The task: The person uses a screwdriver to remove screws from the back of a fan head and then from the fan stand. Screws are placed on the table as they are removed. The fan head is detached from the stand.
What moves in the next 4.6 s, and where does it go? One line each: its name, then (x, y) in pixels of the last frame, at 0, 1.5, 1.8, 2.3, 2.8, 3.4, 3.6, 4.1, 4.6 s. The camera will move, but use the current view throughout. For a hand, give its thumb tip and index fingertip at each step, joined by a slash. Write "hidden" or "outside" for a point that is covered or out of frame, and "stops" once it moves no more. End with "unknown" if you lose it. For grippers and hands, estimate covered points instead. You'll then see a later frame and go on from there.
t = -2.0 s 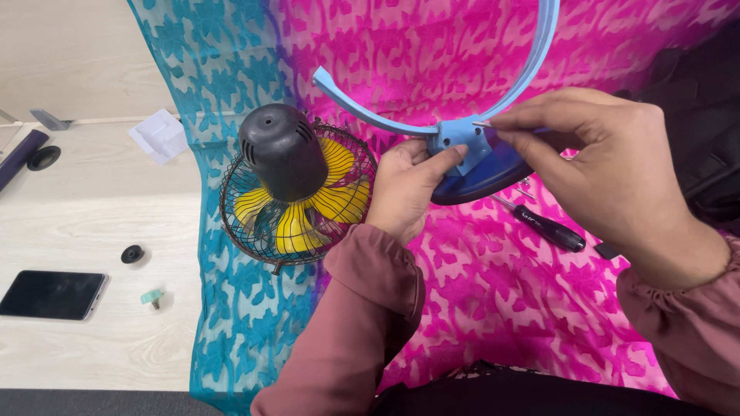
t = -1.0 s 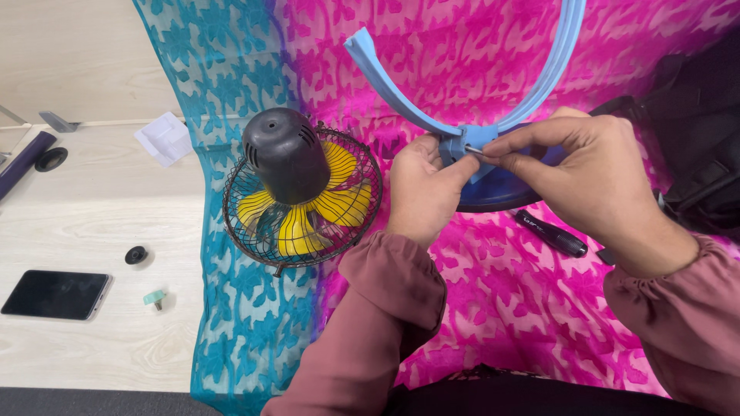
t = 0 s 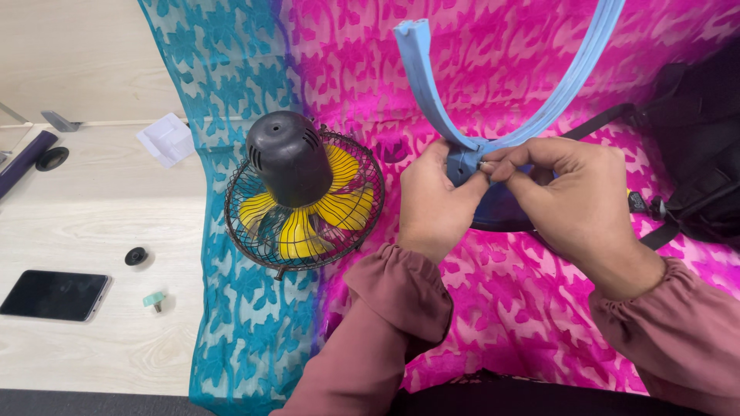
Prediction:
blue fan stand with curved arms: (468, 159) (474, 152) (521, 141) (547, 138) (529, 150) (530, 147) (520, 155) (515, 159) (500, 167)
left hand: (487, 170)/(475, 146) (500, 151)/(477, 143) (567, 169)/(484, 122) (587, 169)/(481, 62) (452, 90)/(448, 115) (456, 126)/(415, 126) (486, 147)/(464, 153) (515, 208)/(481, 154) (498, 211)/(468, 156)
right hand: (502, 166)/(496, 167) (480, 197)/(500, 140) (519, 160)/(538, 127) (555, 155)/(564, 117) (565, 149)/(577, 112) (566, 143)/(598, 115) (550, 149)/(596, 128) (525, 165)/(580, 140) (547, 154)/(544, 148)

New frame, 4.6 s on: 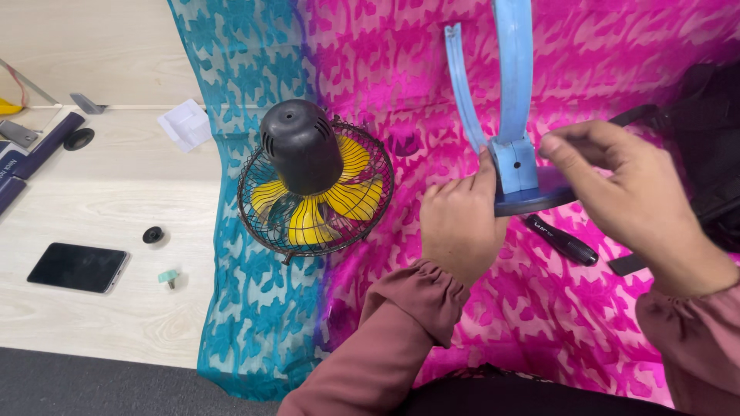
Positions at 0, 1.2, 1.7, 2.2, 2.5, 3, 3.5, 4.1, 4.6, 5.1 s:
blue fan stand with curved arms: (513, 159) (459, 168) (452, 184) (445, 179) (445, 179) (443, 177) (454, 180) (463, 185) (497, 181) (615, 151)
black-handled screwdriver: (550, 235) (550, 235) (557, 232) (586, 165) (563, 167) (557, 172) (569, 191) (556, 198) (615, 185) outside
left hand: (510, 204)/(481, 148) (472, 176)/(454, 180) (463, 188)/(436, 194) (459, 184)/(435, 191) (459, 184)/(435, 187) (454, 181)/(427, 186) (469, 186)/(448, 182) (471, 202)/(454, 188) (463, 190)/(478, 168) (498, 145)/(500, 140)
right hand: (562, 148)/(560, 142) (577, 185)/(565, 191) (565, 257)/(578, 232) (615, 188)/(613, 184) (601, 185)/(595, 173) (598, 188)/(584, 186) (576, 206)/(557, 211) (520, 212)/(523, 212) (561, 205)/(573, 203) (681, 194)/(708, 202)

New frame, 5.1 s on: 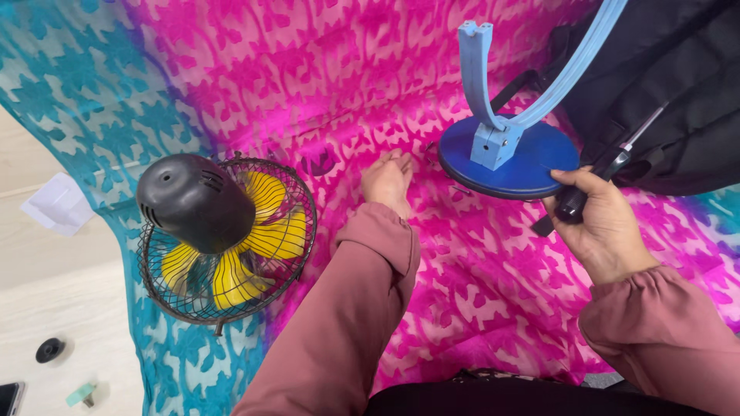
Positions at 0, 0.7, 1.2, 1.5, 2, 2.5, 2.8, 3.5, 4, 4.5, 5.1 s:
blue fan stand with curved arms: (497, 143) (411, 171) (332, 207) (344, 212) (348, 221) (349, 221) (349, 221) (351, 222) (352, 221) (352, 220) (355, 205)
black-handled screwdriver: (610, 164) (521, 166) (448, 204) (464, 183) (432, 167) (417, 166) (417, 169) (424, 173) (423, 172) (486, 140) (454, 193)
left hand: (400, 154)/(401, 149) (425, 184)/(391, 169) (343, 215)/(324, 207) (355, 219)/(332, 210) (358, 227)/(333, 220) (362, 228)/(345, 230) (362, 228)/(347, 231) (363, 229)/(350, 232) (364, 229)/(351, 231) (363, 228)/(353, 230) (364, 212)/(347, 213)
right hand: (559, 171)/(582, 174) (480, 189)/(498, 183) (439, 218)/(440, 221) (449, 198)/(443, 198) (415, 189)/(423, 188) (406, 195)/(418, 186) (405, 196)/(415, 190) (415, 197)/(422, 193) (416, 198)/(422, 194) (470, 161)/(478, 164) (451, 206)/(445, 207)

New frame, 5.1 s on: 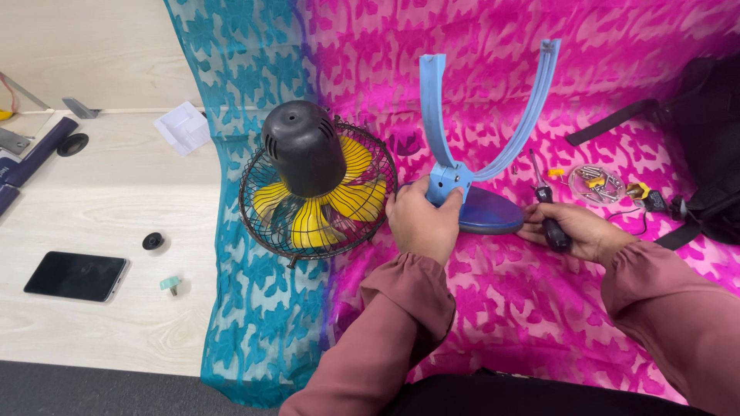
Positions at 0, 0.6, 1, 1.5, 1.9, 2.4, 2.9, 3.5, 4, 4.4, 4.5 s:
blue fan stand with curved arms: (451, 183) (469, 183) (471, 169) (465, 169) (463, 169) stops
black-handled screwdriver: (545, 199) (591, 171) (587, 179) (590, 198) (579, 197) (578, 191) (570, 189) (566, 193) stops
left hand: (459, 190)/(440, 188) (481, 193)/(458, 188) (480, 180)/(449, 160) (475, 175)/(445, 158) (473, 174)/(445, 158) (472, 178)/(453, 166) stops
right hand: (537, 211)/(529, 212) (575, 173)/(573, 176) (609, 211)/(604, 177) (613, 222)/(603, 195) (605, 217)/(599, 195) (607, 215)/(598, 191) (598, 211)/(589, 185) (594, 212)/(585, 189) (592, 213)/(582, 189) (596, 206)/(576, 196) (596, 201)/(573, 194)

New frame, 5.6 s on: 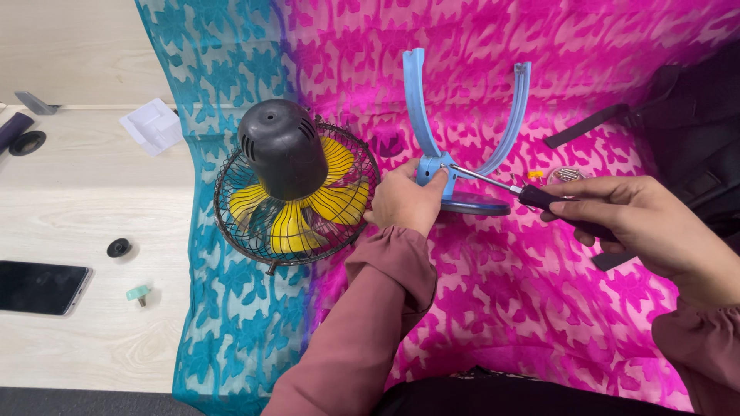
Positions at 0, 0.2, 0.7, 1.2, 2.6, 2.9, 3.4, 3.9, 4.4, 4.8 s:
black-handled screwdriver: (535, 198) (535, 197) (539, 197) (537, 194) (538, 176) (552, 166) (548, 168) (547, 166) (549, 163) (555, 162)
left hand: (448, 172)/(424, 164) (448, 174)/(424, 164) (449, 182)/(428, 167) (445, 186)/(425, 168) (444, 179)/(425, 167) (447, 182)/(428, 171) (446, 178)/(430, 172) (442, 175)/(429, 173) (445, 176)/(429, 168) (449, 179)/(432, 180)
right hand: (564, 205)/(550, 194) (559, 212)/(543, 191) (568, 198)/(547, 193) (555, 219)/(553, 190) (600, 167)/(584, 172) (621, 148)/(611, 150) (607, 165)/(615, 127) (597, 170)/(596, 141) (605, 161)/(609, 137) (618, 162)/(625, 126)

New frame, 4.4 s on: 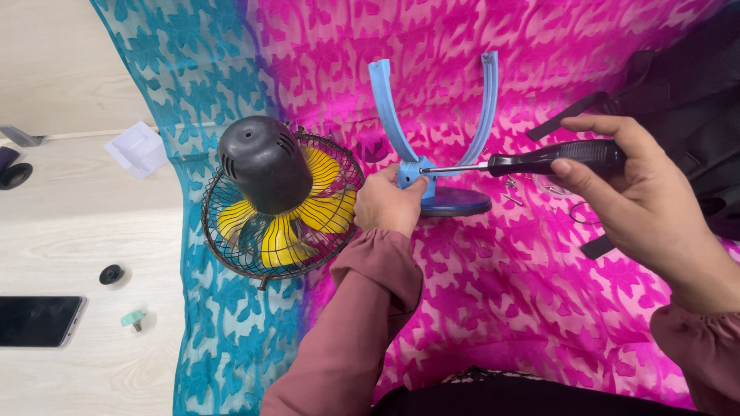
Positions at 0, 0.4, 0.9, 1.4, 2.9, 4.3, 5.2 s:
blue fan stand with curved arms: (417, 176) (420, 177) (420, 176) (424, 176) (425, 182) (440, 182) (441, 183)
black-handled screwdriver: (520, 163) (527, 162) (527, 173) (531, 175) (533, 153) (559, 174) (565, 174)
left hand: (426, 181)/(410, 174) (430, 184)/(414, 186) (429, 180)/(412, 189) (432, 179)/(419, 182) (435, 187)/(420, 186) (450, 186)/(428, 187) (453, 186)/(435, 190)
right hand: (572, 159)/(575, 135) (586, 158)/(591, 122) (581, 167)/(576, 163) (606, 154)/(583, 164) (624, 136)/(637, 81) (616, 175)/(641, 146) (626, 163)/(653, 161)

